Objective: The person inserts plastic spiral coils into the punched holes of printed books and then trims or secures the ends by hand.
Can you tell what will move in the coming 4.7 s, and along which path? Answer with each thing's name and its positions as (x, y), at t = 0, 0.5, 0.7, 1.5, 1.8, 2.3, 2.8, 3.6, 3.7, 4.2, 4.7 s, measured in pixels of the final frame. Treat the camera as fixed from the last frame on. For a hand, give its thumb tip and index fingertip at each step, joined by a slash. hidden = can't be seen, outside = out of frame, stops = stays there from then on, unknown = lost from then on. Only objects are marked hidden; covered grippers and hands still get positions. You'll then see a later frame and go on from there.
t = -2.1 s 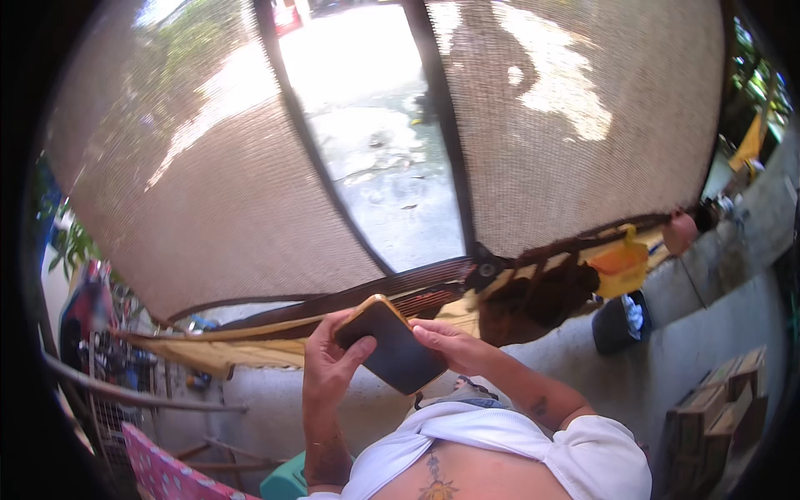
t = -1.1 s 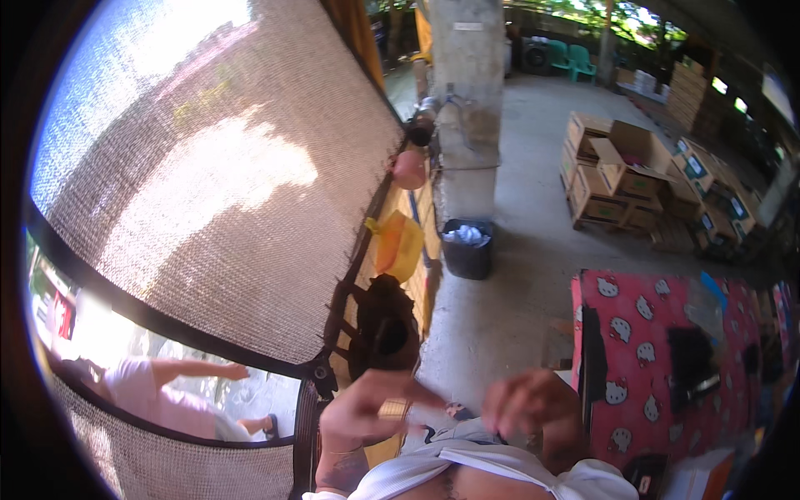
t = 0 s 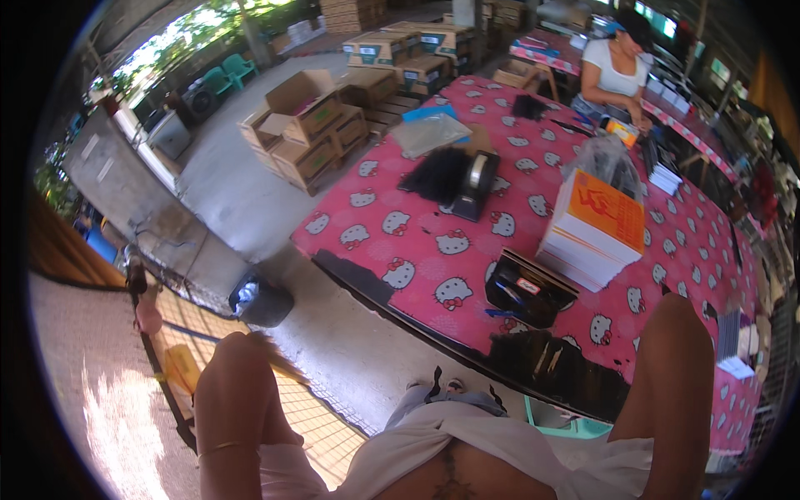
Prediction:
black book holder: (529, 289) (524, 286) (532, 308) (536, 324) stops
blue-handled pliers: (502, 314) (509, 295) (459, 279) (441, 244) stops
black tape dispenser: (475, 184) (475, 184) (475, 184) (475, 184) (475, 184) (475, 184) (503, 165) (511, 166) stops
bundle of black spiral coils: (435, 175) (435, 175) (435, 175) (435, 175) (435, 175) (435, 175) (435, 175) (439, 189) (436, 190) (442, 196) (442, 196)
orange book: (606, 212) (606, 212) (606, 212) (607, 282) (584, 303) (544, 302) (552, 317) (556, 316) (554, 314) (561, 307) (561, 306)
left hand: outside (500, 323)/(501, 313) (446, 298)/(454, 288) (597, 249)/(607, 243) (578, 285)/(590, 281) (515, 295)/(506, 270) (499, 184)/(476, 162) (447, 217)/(449, 202) (444, 215)/(445, 205) (467, 229)/(475, 206) (509, 282)/(514, 272)
right hand: outside (551, 278)/(554, 262) (552, 312)/(553, 295) (609, 309)/(623, 296) (565, 324)/(572, 315) (553, 321)/(576, 304) (562, 340)/(584, 327) (569, 335)/(585, 323) (569, 332)/(585, 319) (533, 295)/(535, 285) (529, 288)/(531, 283)

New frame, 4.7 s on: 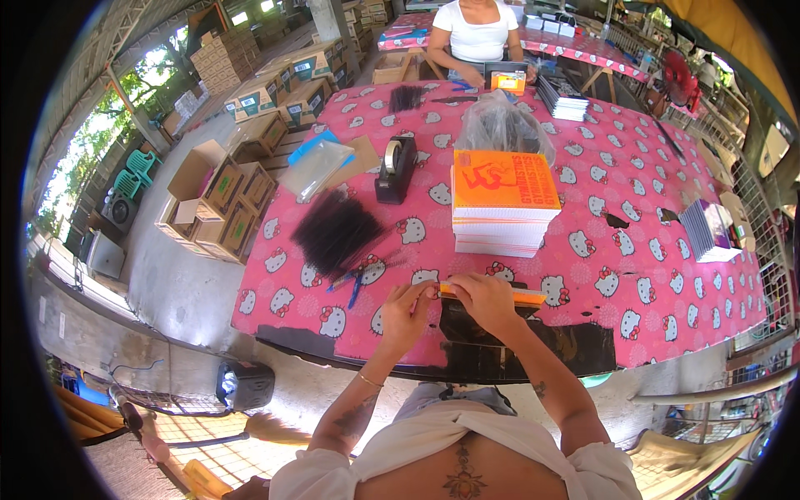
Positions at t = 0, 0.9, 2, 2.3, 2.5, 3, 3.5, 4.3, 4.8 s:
orange book: (492, 294) (491, 293) (491, 294) (491, 293) (496, 294) (488, 293) (488, 293) (490, 293) (474, 297)
black spiral coil: (410, 294) (408, 284) (417, 272) (419, 272) (430, 276) (435, 278) (440, 282) hidden hidden
left hand: (428, 293)/(430, 281) (430, 277)/(429, 278) (449, 290)/(446, 282) (451, 291)/(448, 272) (470, 326)/(452, 288) (449, 289)/(447, 271) (445, 287)/(443, 279) (466, 287)/(445, 252) (480, 323)/(466, 284)
right hand: (453, 289)/(454, 283) (451, 290)/(453, 285) (473, 295)/(466, 284) (471, 290)/(466, 283) (473, 289)/(471, 287) (468, 286)/(465, 284) (457, 292)/(459, 286) (477, 294)/(478, 286) (488, 295)/(485, 283)

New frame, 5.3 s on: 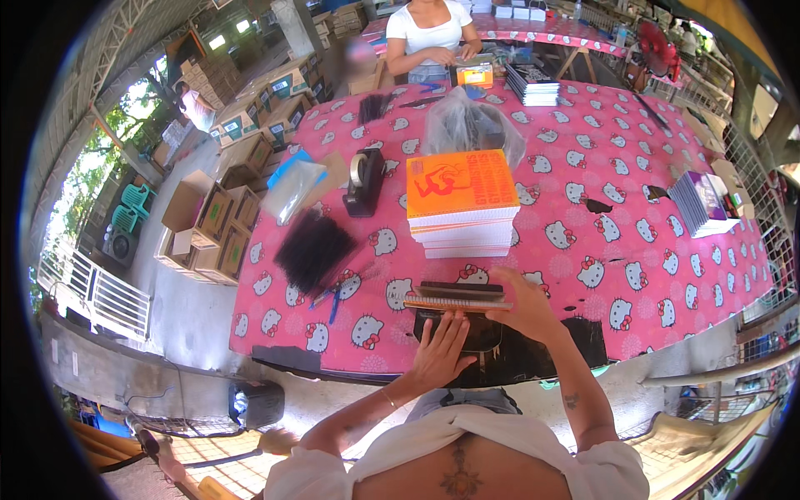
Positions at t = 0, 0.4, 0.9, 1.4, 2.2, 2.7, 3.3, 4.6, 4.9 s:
orange book: (456, 302) (459, 296) (457, 298) (456, 295) (457, 300) (459, 302) (472, 301) (620, 287) (614, 285)
black spiral coil: (448, 300) (453, 288) (452, 290) (455, 288) (458, 293) (461, 299) (476, 298) hidden hidden
left hand: (472, 358)/(464, 323) (483, 332)/(471, 298) (506, 296)/(487, 250) (508, 304)/(490, 260) (494, 306)/(491, 298) (488, 307)/(491, 297) (474, 301)/(484, 292) (632, 333)/(645, 305) (517, 226)/(518, 199)
right hand: (494, 300)/(496, 269) (489, 305)/(487, 293) (492, 310)/(486, 296) (492, 307)/(487, 296) (512, 306)/(506, 296) (498, 303)/(510, 298) (642, 313)/(660, 302) (680, 345)/(661, 317) (604, 315)/(623, 288)

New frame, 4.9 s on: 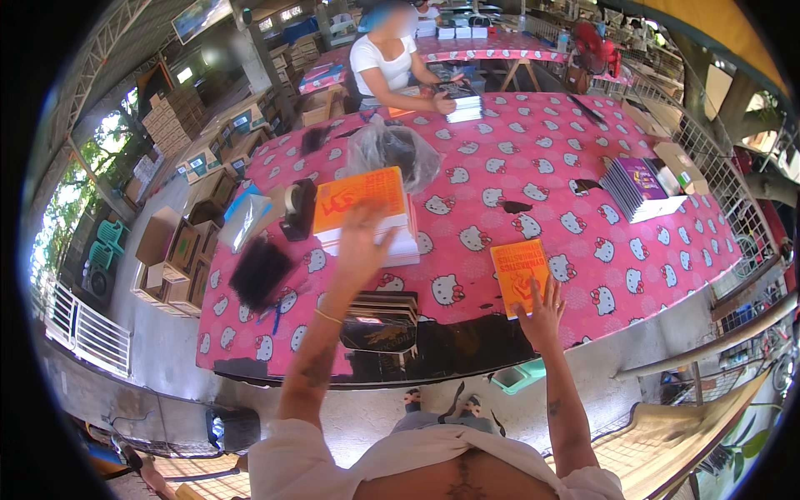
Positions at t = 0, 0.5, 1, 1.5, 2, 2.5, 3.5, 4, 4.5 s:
orange book: (360, 199) (375, 275) (381, 294) (380, 305) (361, 308) (377, 307) stops
black spiral coil: hidden hidden hidden hidden (281, 275) (289, 286) (308, 312) stops
left hand: (399, 235)/(395, 211) (349, 264)/(355, 249) (366, 298)/(373, 280) (330, 309)/(324, 296) (288, 291)/(283, 278) (366, 365)/(363, 346) (317, 310)/(317, 299) (324, 310)/(322, 302) (326, 310)/(323, 300)
right hand: (518, 307)/(534, 279) (422, 299)/(439, 268) (412, 311)/(419, 300) (401, 318)/(415, 291) (370, 310)/(375, 284) (341, 303)/(345, 301) stops

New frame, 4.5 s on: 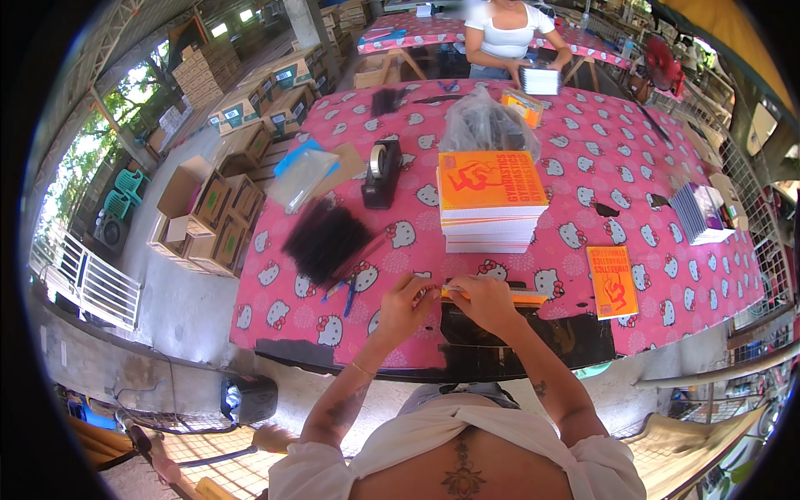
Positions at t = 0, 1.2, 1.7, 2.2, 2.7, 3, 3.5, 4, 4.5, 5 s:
black spiral coil: (416, 294) (445, 285) (440, 284) (447, 284) (448, 287) (451, 286) (456, 284) (451, 281) (472, 291) (477, 293)
left hand: (434, 294)/(434, 283) (452, 292)/(446, 278) (445, 285)/(443, 274) (455, 294)/(446, 284) (471, 311)/(447, 274) (476, 302)/(460, 265) (483, 318)/(461, 279) (489, 328)/(477, 292) (483, 303)/(484, 286) (486, 304)/(490, 292)
right hand: (452, 294)/(455, 289) (482, 291)/(479, 289) (482, 289)/(478, 287) (480, 294)/(479, 292) (481, 297)/(480, 292) (497, 306)/(489, 294) (492, 299)/(486, 292) (491, 300)/(490, 284) (510, 313)/(510, 297) (504, 307)/(505, 299)

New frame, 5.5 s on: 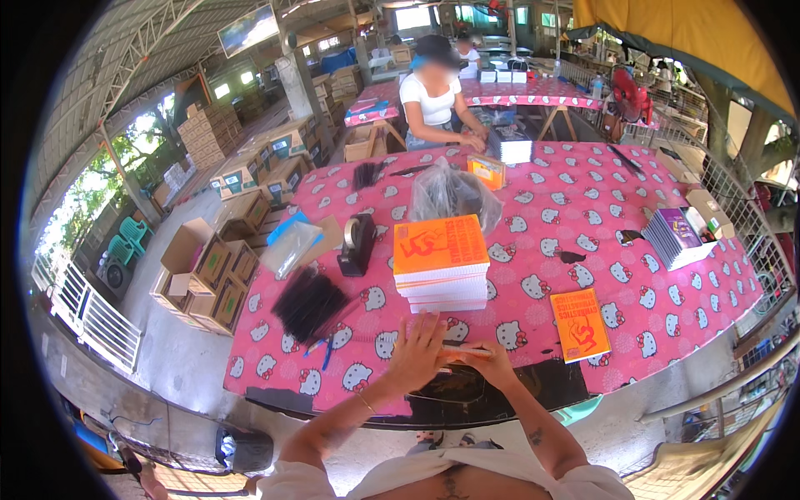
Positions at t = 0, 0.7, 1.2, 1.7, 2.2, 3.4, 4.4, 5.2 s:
orange book: (444, 351) (435, 353) (437, 351) (432, 353) (434, 353) (480, 345) (578, 321) (579, 318)
orange book: (440, 245) (440, 245) (440, 245) (440, 245) (440, 245) (440, 245) (458, 344) (436, 356)
left hand: (452, 365)/(451, 336) (463, 382)/(447, 348) (473, 381)/(456, 343) (481, 372)/(467, 334) (478, 369)/(469, 338) (445, 293)/(450, 278) (430, 326)/(442, 319) (340, 314)/(334, 303)
right hand: (461, 357)/(462, 350) (464, 356)/(463, 347) (466, 358)/(461, 349) (467, 361)/(463, 351) (467, 362)/(465, 353) (527, 359)/(521, 342) (484, 364)/(487, 354) (547, 330)/(566, 317)

